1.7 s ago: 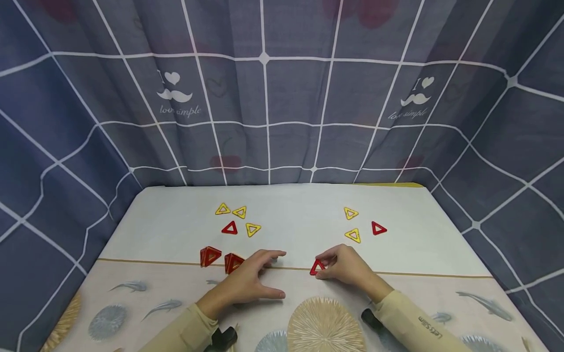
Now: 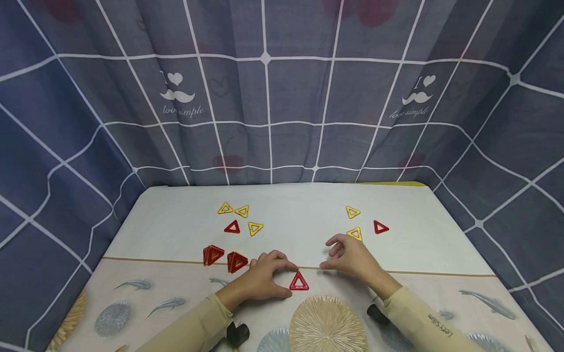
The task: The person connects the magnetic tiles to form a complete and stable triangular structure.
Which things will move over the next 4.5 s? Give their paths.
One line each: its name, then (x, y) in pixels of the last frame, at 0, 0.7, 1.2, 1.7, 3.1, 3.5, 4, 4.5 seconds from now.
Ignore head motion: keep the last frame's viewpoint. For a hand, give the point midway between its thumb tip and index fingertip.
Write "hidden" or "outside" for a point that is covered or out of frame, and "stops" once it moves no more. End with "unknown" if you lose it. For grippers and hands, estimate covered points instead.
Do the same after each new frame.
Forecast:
yellow triangular magnetic tile with red back: (355, 233) (355, 233) (355, 234) (354, 233) (353, 239) (352, 240) (349, 243) (337, 252)
right hand: (323, 259) (355, 238) (355, 235) (354, 237) (346, 246) (347, 247) (346, 249) (333, 257)

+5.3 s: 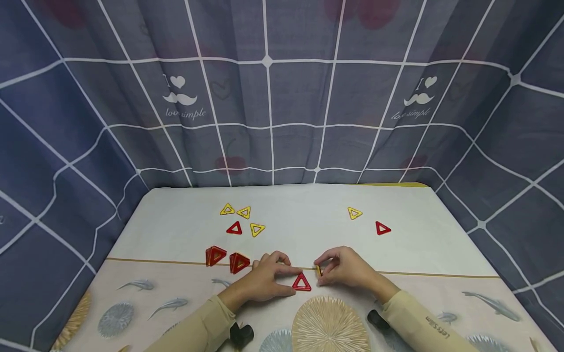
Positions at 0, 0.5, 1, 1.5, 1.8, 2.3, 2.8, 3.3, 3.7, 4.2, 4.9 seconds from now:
yellow triangular magnetic tile with red back: (319, 271) (312, 277) stops
right hand: (316, 277) (308, 285) (306, 287) stops

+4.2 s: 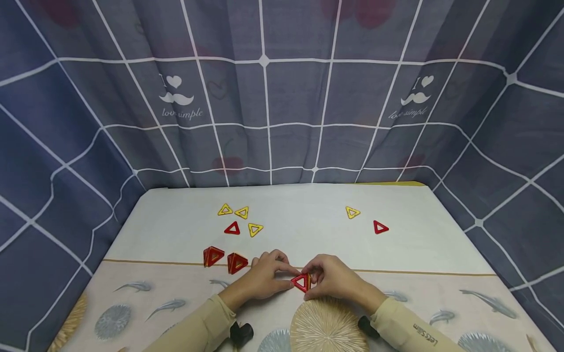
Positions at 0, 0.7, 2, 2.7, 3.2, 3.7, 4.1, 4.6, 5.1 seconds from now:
red triangular magnetic tile: (381, 228) (381, 228) (381, 228) (381, 228) (381, 228) (379, 226) (377, 226) (376, 227) (368, 227)
right hand: (301, 290) (302, 288) (321, 257) (364, 226) (379, 228) (379, 228) (377, 231) (375, 231) (366, 231)

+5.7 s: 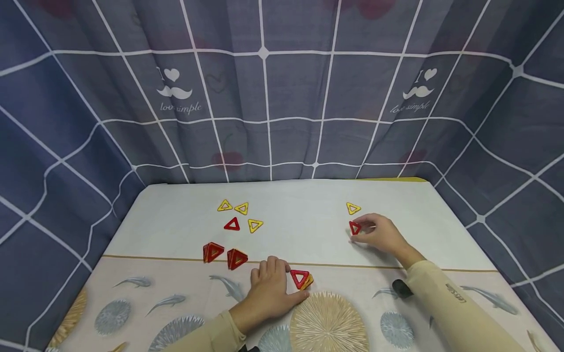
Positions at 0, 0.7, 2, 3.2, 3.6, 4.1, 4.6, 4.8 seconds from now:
red triangular magnetic tile: (300, 278) (301, 272) (302, 270) (305, 269) (308, 270) (313, 272) stops
red triangular magnetic tile: (355, 228) (339, 238) (311, 267) (312, 268) (314, 269) (319, 271) stops
left hand: (297, 287) (296, 279) (296, 274) (297, 275) (299, 279) (305, 255) (321, 228) (329, 221)
right hand: (353, 232) (337, 244) (308, 274) (309, 273) (311, 276) (316, 278) stops

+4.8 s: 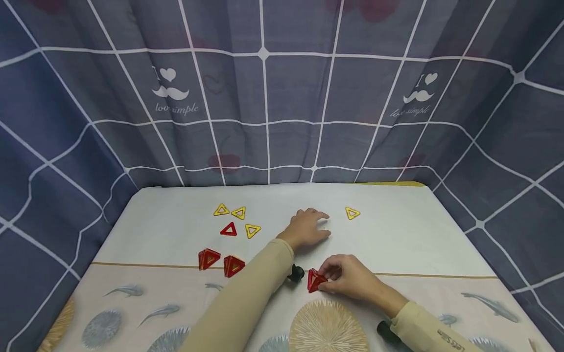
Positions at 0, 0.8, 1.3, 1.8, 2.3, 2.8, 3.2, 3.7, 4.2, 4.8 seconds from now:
yellow triangular magnetic tile with red back: (352, 213) (352, 213) (351, 215) (344, 216) (345, 218) (348, 227) (342, 224) (327, 233) (313, 262) (313, 271)
left hand: (329, 226) (352, 211) (351, 219) (344, 220) (345, 222) (350, 235) (345, 231) (330, 240) (315, 270) (316, 280)

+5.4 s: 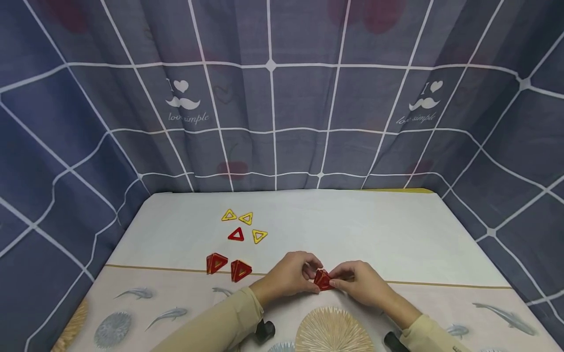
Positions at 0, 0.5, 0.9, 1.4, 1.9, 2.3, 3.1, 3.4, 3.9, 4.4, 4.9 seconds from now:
red triangular magnetic tile: (323, 281) (323, 279) (318, 283) (296, 282) (282, 285) (279, 291) stops
left hand: (319, 285) (318, 284) (320, 287) (296, 285) (282, 289) (278, 295) (274, 297) stops
right hand: (328, 284) (325, 283) (323, 289) (326, 288) (326, 289) (324, 287) (282, 246) (267, 240) (256, 238) stops

